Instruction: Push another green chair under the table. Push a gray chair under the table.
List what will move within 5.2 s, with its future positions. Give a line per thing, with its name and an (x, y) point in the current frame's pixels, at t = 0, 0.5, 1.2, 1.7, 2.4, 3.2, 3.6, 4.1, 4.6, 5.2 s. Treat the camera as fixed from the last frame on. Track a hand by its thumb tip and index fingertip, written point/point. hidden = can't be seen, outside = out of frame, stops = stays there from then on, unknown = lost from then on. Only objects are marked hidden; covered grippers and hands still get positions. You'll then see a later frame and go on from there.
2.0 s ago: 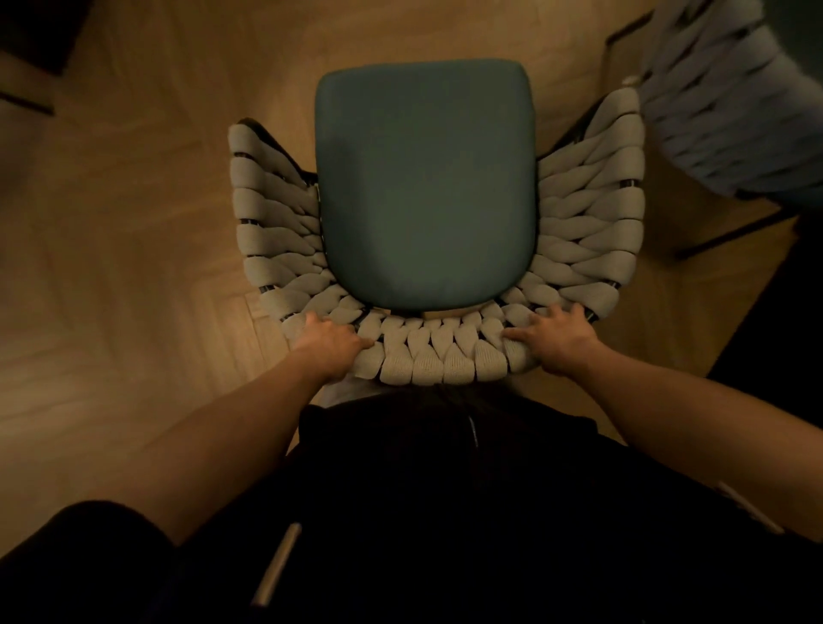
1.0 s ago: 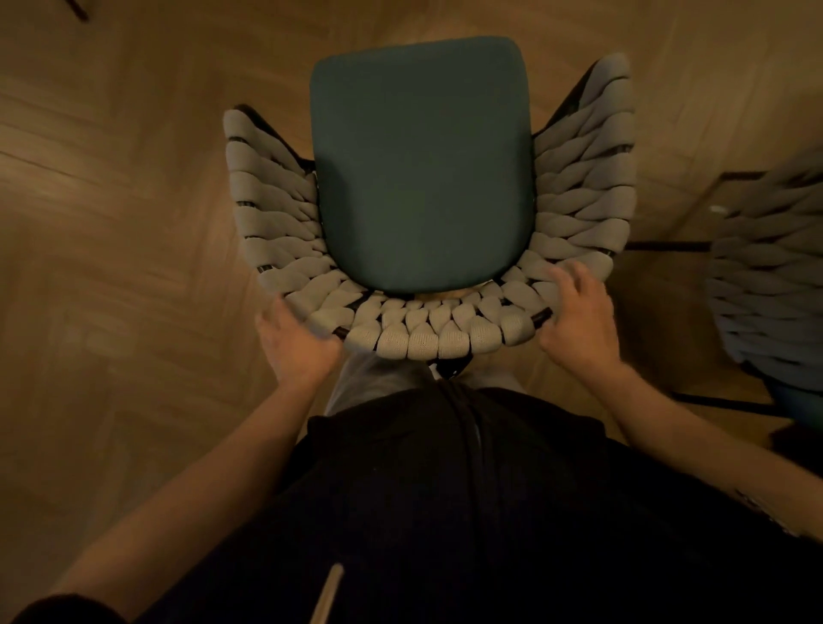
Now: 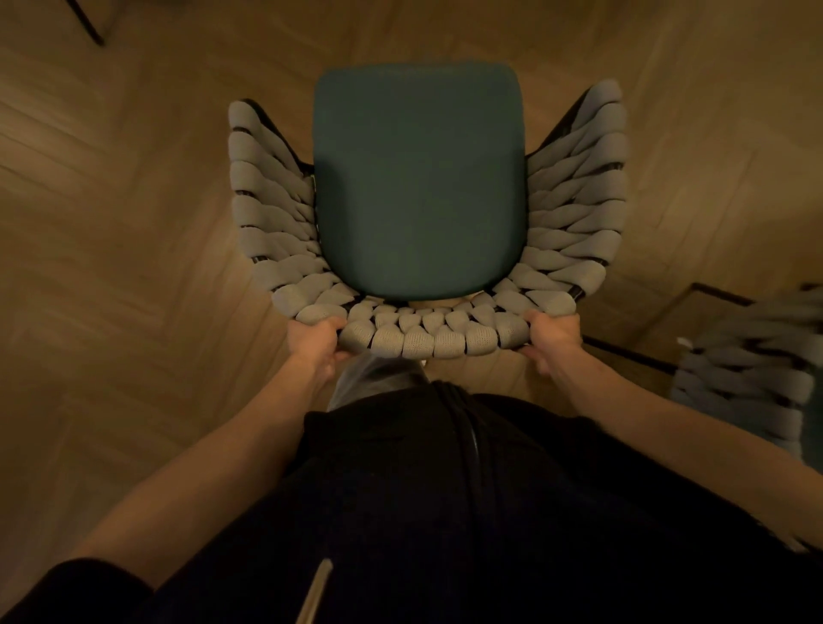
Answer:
green-seat woven chair: (422, 212) (423, 90) outside outside outside outside outside outside outside hidden
left hand: (343, 324)/(323, 315) (356, 196)/(345, 189) (354, 20)/(327, 36) outside outside outside outside outside outside outside
right hand: (519, 314)/(546, 310) (531, 166)/(540, 163) outside outside outside outside outside outside (714, 80)/(706, 83) outside

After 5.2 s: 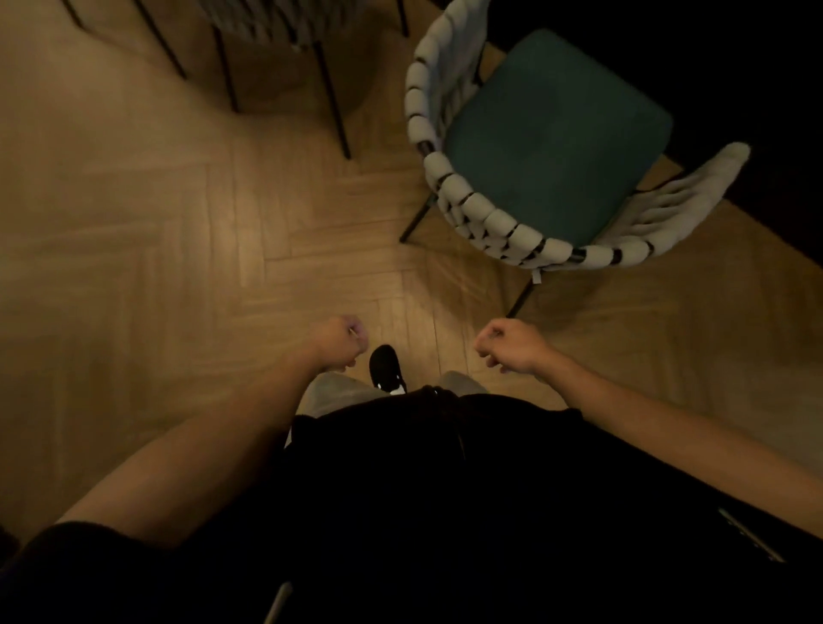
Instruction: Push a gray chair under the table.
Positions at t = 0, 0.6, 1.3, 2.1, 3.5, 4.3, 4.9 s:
green-seat woven chair: (553, 161) (553, 161) (531, 176) (510, 167) (449, 170) (389, 234) (346, 304)
left hand: (361, 340)/(364, 343) (450, 193)/(451, 189) (419, 167)/(444, 171) (426, 187)/(442, 194) (498, 229)/(504, 212) (504, 288)/(493, 263) (497, 293)/(469, 279)
right hand: (476, 343)/(478, 347) (548, 242)/(551, 246) (556, 266)/(549, 244) (579, 236)/(562, 230) (626, 134)/(589, 151) (549, 136)/(531, 160) (433, 144)/(427, 170)

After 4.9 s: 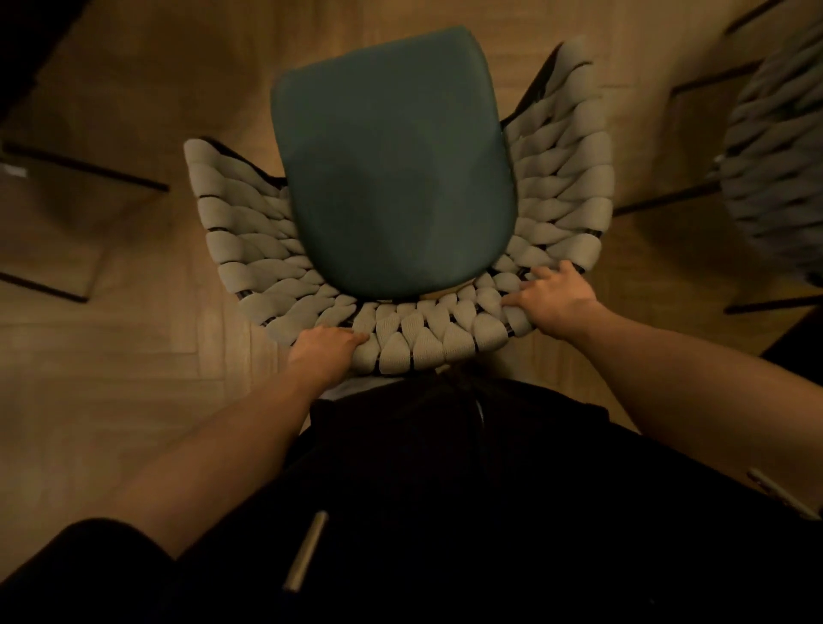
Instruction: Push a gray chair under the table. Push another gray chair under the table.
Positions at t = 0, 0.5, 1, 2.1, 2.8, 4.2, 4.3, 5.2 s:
green-seat woven chair: (401, 199) (378, 200) (396, 203) (194, 41) outside outside outside outside
left hand: (345, 354)/(371, 327) (381, 359)/(397, 330) (381, 364)/(336, 381) (243, 221)/(242, 229) (103, 56)/(106, 77) outside outside outside
right hand: (528, 306)/(503, 297) (536, 243)/(508, 247) (551, 223)/(583, 184) (379, 74)/(386, 77) outside outside outside outside

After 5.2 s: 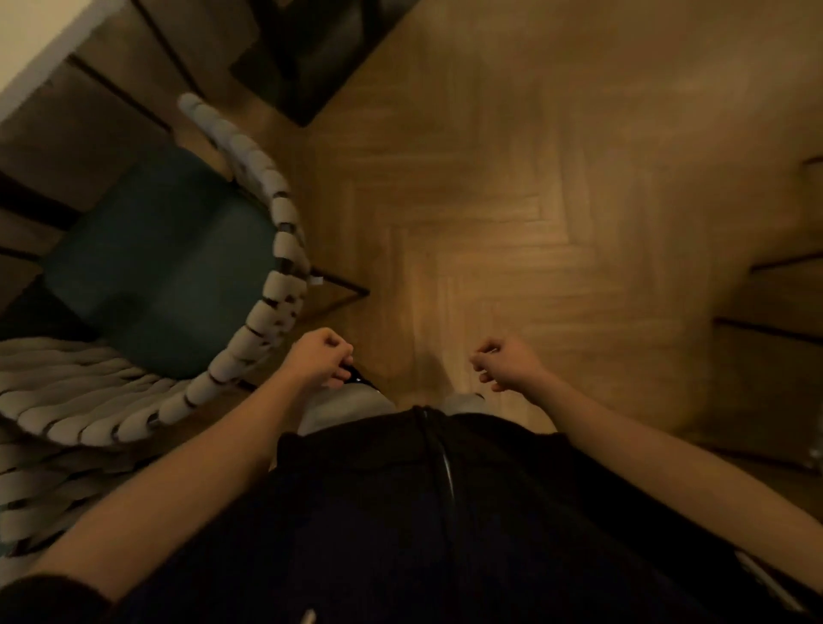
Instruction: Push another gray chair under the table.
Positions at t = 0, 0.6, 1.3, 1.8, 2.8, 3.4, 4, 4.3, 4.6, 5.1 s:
gray-seat woven chair: hidden outside outside outside outside outside outside outside outside (816, 335)
left hand: (346, 346)/(347, 352) (554, 320)/(551, 323) (779, 281)/(779, 283) outside outside outside outside outside outside outside
right hand: (473, 357)/(474, 362) (647, 418)/(645, 421) outside outside outside outside outside outside outside outside

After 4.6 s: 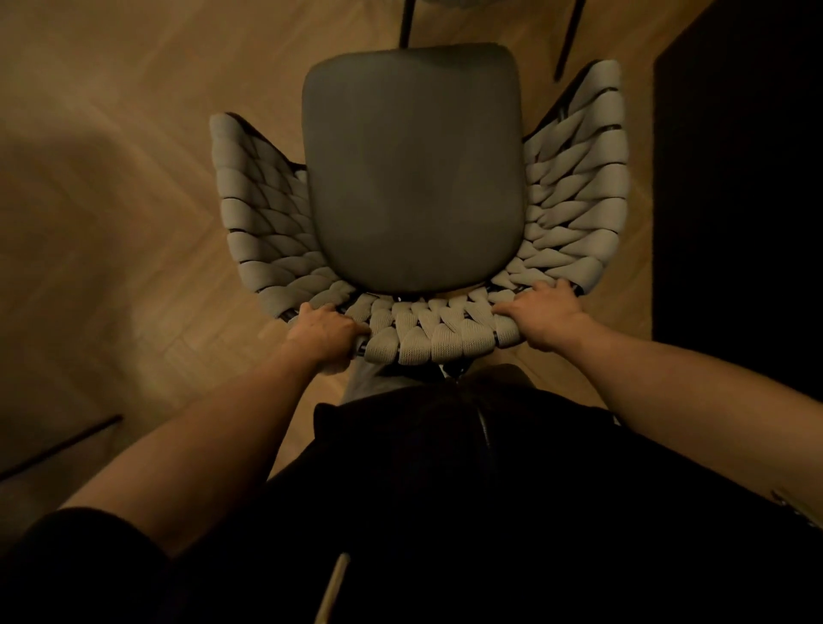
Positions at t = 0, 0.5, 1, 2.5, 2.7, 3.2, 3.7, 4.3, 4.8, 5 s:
gray-seat woven chair: (417, 201) (336, 212) (270, 224) (254, 241) (220, 243) (100, 266) outside outside outside outside
left hand: (349, 350)/(373, 333) (329, 377)/(342, 350) (330, 365)/(328, 335) (349, 332)/(348, 362) (312, 331)/(312, 360) (171, 347)/(169, 363) (24, 355)/(37, 372) outside outside outside
right hand: (521, 322)/(494, 306) (473, 268)/(440, 269) (408, 207)/(385, 221) (354, 147)/(358, 121) (311, 141)/(317, 115) (168, 160)/(173, 138) (10, 174)/(29, 156) outside outside outside

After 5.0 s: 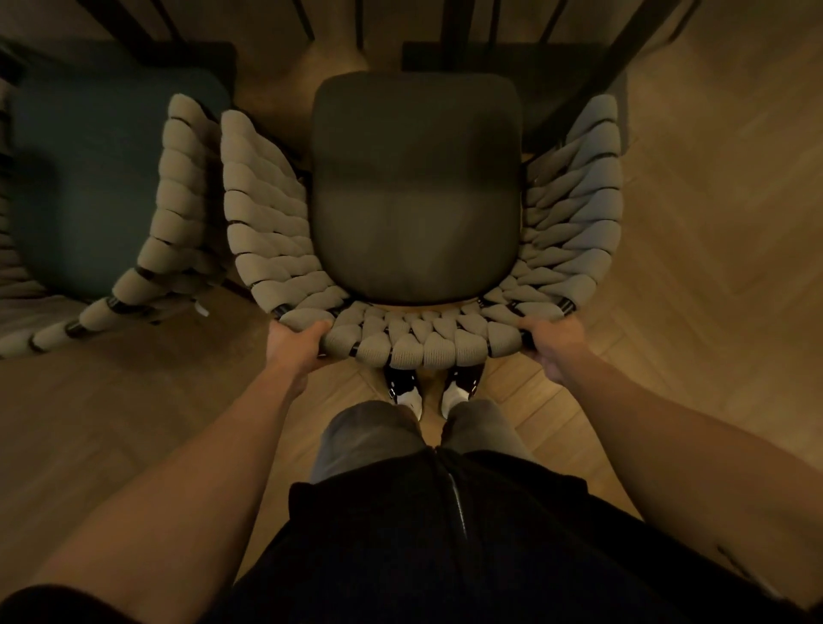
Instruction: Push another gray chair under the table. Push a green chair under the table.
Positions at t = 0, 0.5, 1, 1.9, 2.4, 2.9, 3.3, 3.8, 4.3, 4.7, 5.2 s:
gray-seat woven chair: (418, 219) (421, 207) (434, 203) (434, 203) (434, 203) hidden hidden hidden hidden hidden hidden
left hand: (330, 321)/(303, 313) (329, 312)/(319, 305) (322, 333)/(320, 334) (546, 467)/(547, 468) outside outside outside outside outside outside outside
right hand: (515, 317)/(530, 311) (513, 307)/(529, 305) (528, 344)/(527, 346) (575, 607)/(577, 608) outside outside outside outside outside outside outside

